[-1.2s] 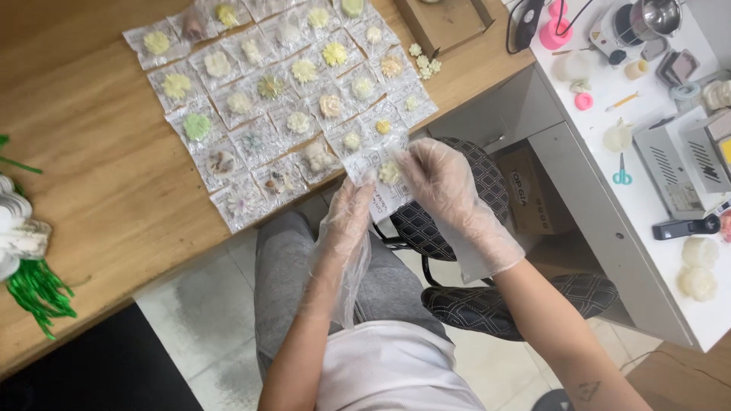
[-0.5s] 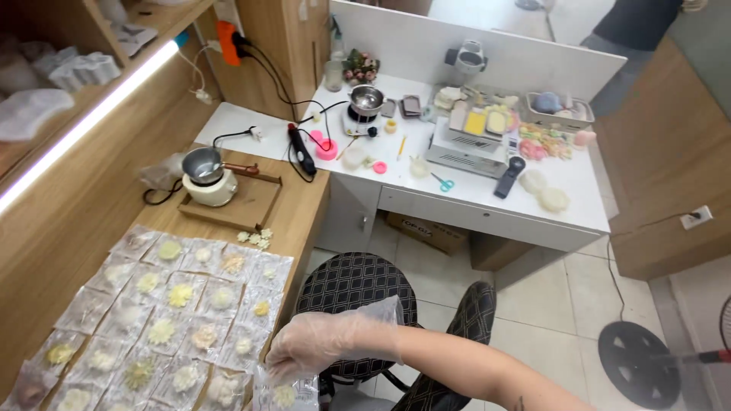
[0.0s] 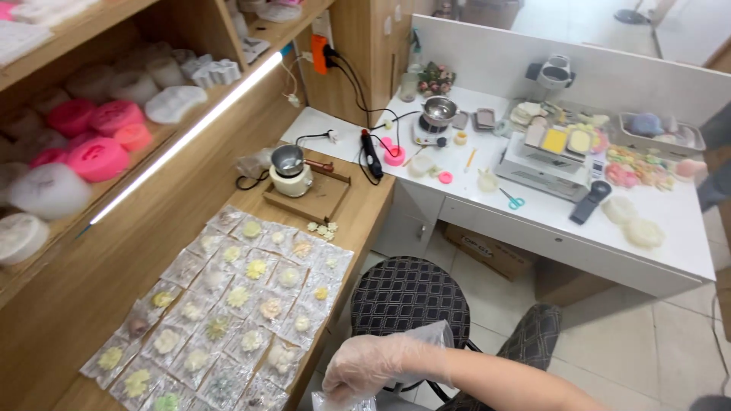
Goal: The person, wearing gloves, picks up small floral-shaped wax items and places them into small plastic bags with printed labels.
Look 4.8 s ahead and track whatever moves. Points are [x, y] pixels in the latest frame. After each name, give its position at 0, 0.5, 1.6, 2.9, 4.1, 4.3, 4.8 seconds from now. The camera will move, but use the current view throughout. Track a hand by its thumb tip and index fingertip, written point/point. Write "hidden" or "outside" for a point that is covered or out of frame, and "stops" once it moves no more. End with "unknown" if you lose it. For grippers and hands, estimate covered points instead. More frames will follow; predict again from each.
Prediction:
clear bag with pale yellow wax flower: [345, 403] outside outside outside stops
right hand: [337, 401]/[339, 398] outside [342, 327]/[346, 328] [358, 334]/[359, 336] outside outside outside

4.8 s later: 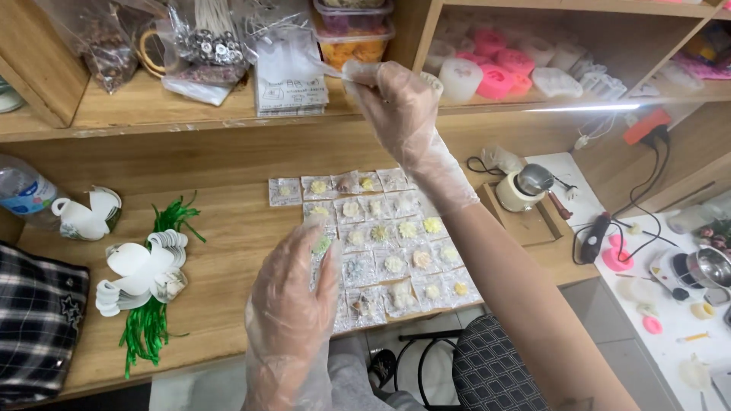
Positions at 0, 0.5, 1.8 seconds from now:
empty printed plastic bag: [331, 69] [416, 123] [507, 319]
left hand: [338, 255]/[319, 229] [409, 310]/[400, 279] [504, 319]/[499, 305]
right hand: [358, 83]/[364, 79] [458, 132]/[449, 131] [531, 334]/[539, 314]

